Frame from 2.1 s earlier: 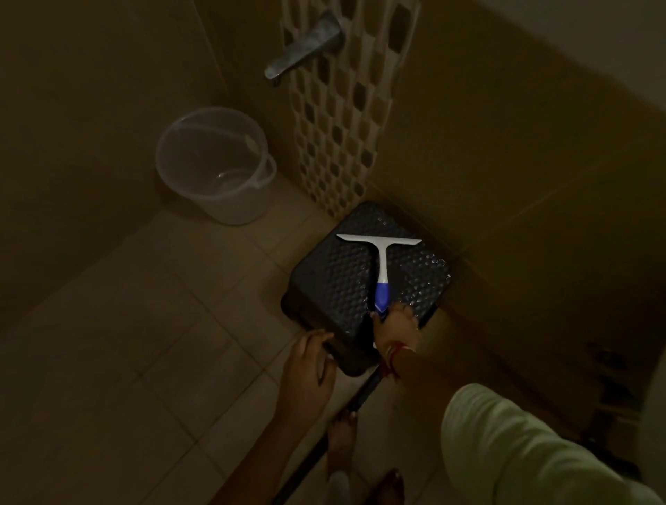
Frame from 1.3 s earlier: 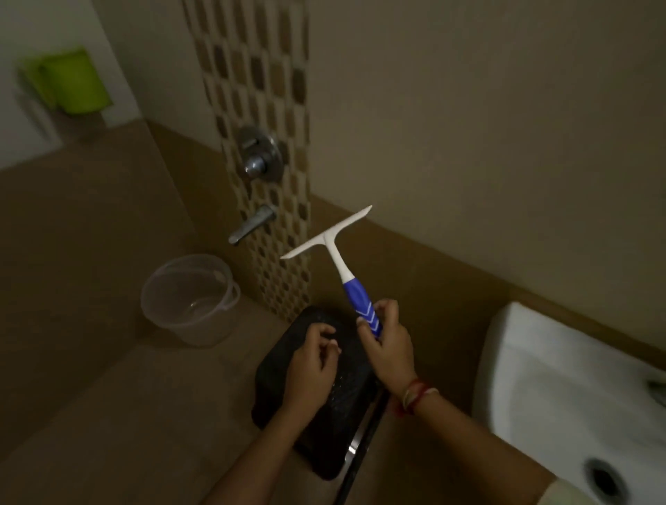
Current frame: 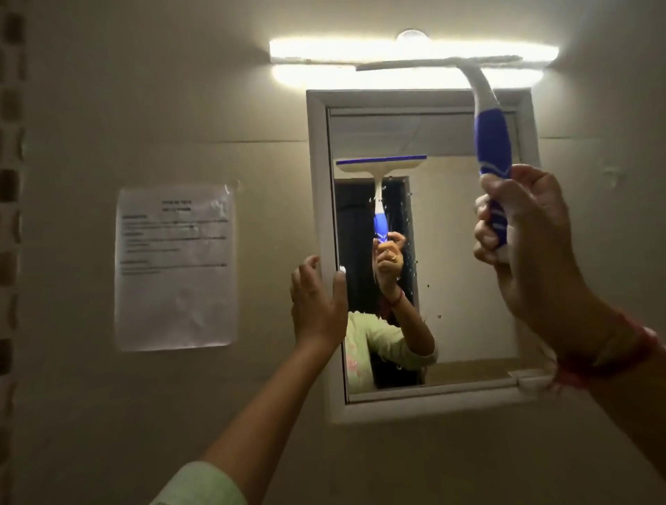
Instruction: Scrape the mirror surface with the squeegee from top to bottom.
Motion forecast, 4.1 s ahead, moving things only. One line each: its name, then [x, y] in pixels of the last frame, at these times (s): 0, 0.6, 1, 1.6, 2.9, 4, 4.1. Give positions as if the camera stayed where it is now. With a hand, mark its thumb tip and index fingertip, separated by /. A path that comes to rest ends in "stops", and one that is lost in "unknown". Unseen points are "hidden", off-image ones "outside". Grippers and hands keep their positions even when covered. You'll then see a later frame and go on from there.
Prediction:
white squeegee with blue handle: [488, 110] [417, 153] [408, 157] [409, 171] [412, 221] [413, 259] [412, 270]
left hand: [338, 271]/[317, 257] [327, 273]/[313, 263] [325, 271]/[329, 286] stops
right hand: [488, 176]/[492, 166] [430, 194]/[428, 191] [419, 194]/[419, 194] [412, 211]/[392, 226] [416, 260]/[400, 277] [418, 299]/[400, 323] [417, 316]/[399, 339]

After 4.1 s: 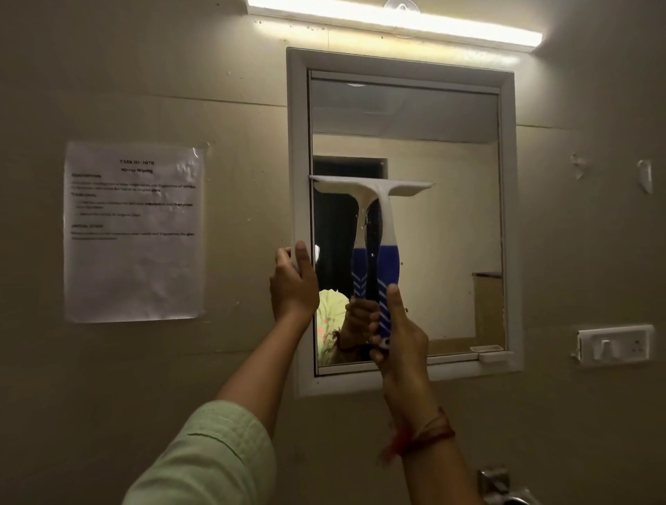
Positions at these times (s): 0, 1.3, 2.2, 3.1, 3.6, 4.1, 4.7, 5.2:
white squeegee with blue handle: [388, 245] [386, 262] [390, 323] [391, 350] [388, 359] [388, 365] [390, 407] [397, 419]
right hand: [390, 289]/[371, 312] [383, 308]/[360, 331] [390, 366]/[372, 399] [392, 392]/[371, 423] [390, 400]/[368, 433] [390, 407]/[368, 442] [389, 447]/[370, 484] [400, 464]/[380, 496]

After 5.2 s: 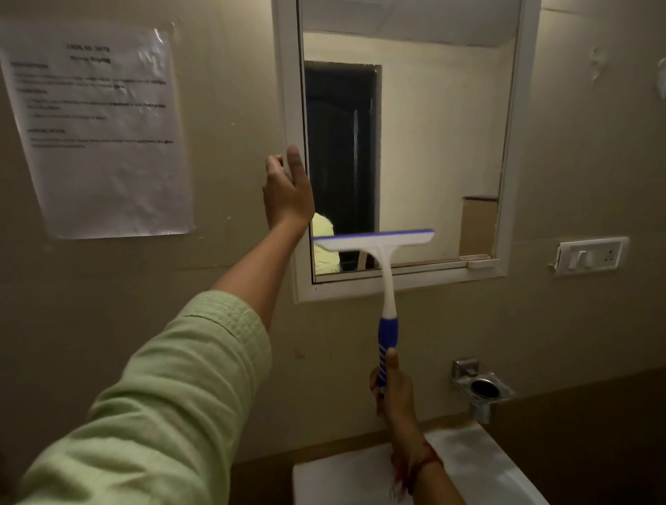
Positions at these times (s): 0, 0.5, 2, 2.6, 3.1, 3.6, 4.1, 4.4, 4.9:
white squeegee with blue handle: [389, 317] [389, 316] [387, 314] [388, 342] [390, 345] [392, 347] [398, 339] [442, 226] [508, 46]
right hand: [392, 350]/[371, 377] [392, 345]/[374, 378] [391, 344]/[374, 376] [393, 370]/[376, 405] [397, 373]/[379, 409] [399, 377]/[381, 409] [413, 372]/[393, 409] [447, 277]/[425, 306] [506, 103]/[474, 147]

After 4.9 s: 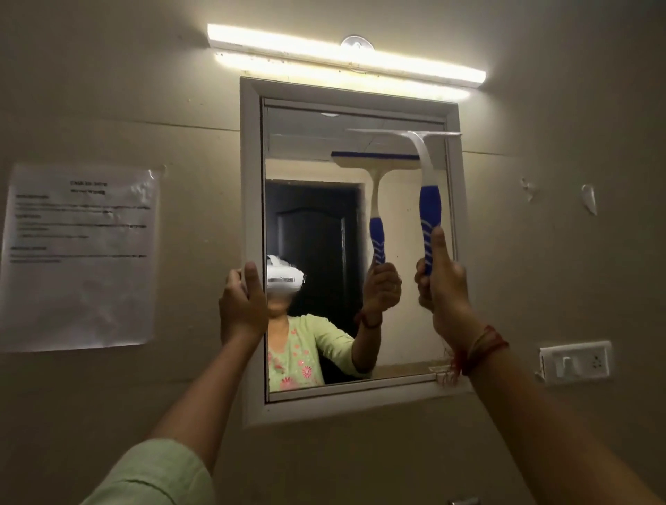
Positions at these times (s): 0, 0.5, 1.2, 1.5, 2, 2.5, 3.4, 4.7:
white squeegee with blue handle: [430, 186] [420, 163] [420, 178] [423, 210] [425, 232] [428, 251] [423, 295] [428, 363]
right hand: [437, 228]/[416, 263] [432, 200]/[416, 236] [425, 213]/[419, 258] [427, 246]/[417, 287] [430, 271]/[414, 305] [438, 290]/[420, 325] [430, 340]/[406, 370] [434, 411]/[411, 444]

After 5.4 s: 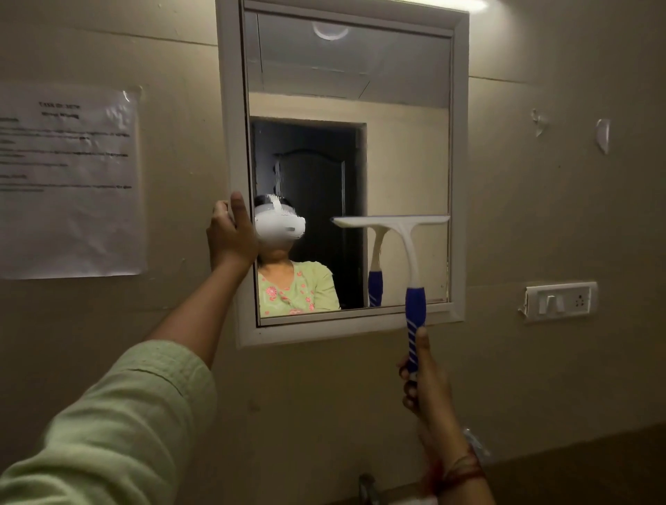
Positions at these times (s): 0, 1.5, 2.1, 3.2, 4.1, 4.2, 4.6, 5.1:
white squeegee with blue handle: [415, 287] [411, 323] [412, 325] [396, 352] [396, 350] [395, 356] [396, 357] [395, 373]
right hand: [420, 332]/[396, 364] [414, 364]/[391, 395] [415, 368]/[390, 387] [399, 390]/[383, 425] [403, 389]/[390, 426] [401, 395]/[389, 432] [399, 396]/[384, 435] [399, 412]/[384, 453]

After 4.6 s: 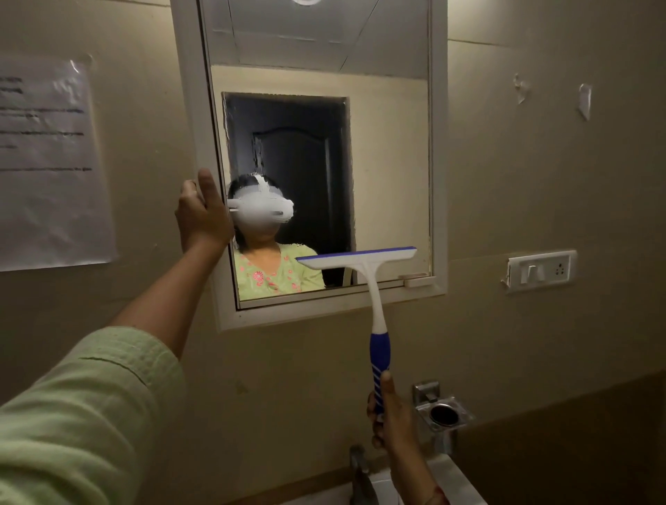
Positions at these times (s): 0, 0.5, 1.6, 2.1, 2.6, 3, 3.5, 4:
white squeegee with blue handle: [380, 332] [378, 348] [395, 104] [406, 47] [404, 90] [406, 113] [405, 158] [403, 186]
right hand: [383, 370]/[369, 408] [383, 386]/[370, 425] [405, 153]/[389, 194] [420, 94]/[400, 137] [409, 136]/[392, 174] [409, 158]/[394, 194] [411, 200]/[392, 233] [408, 226]/[389, 258]

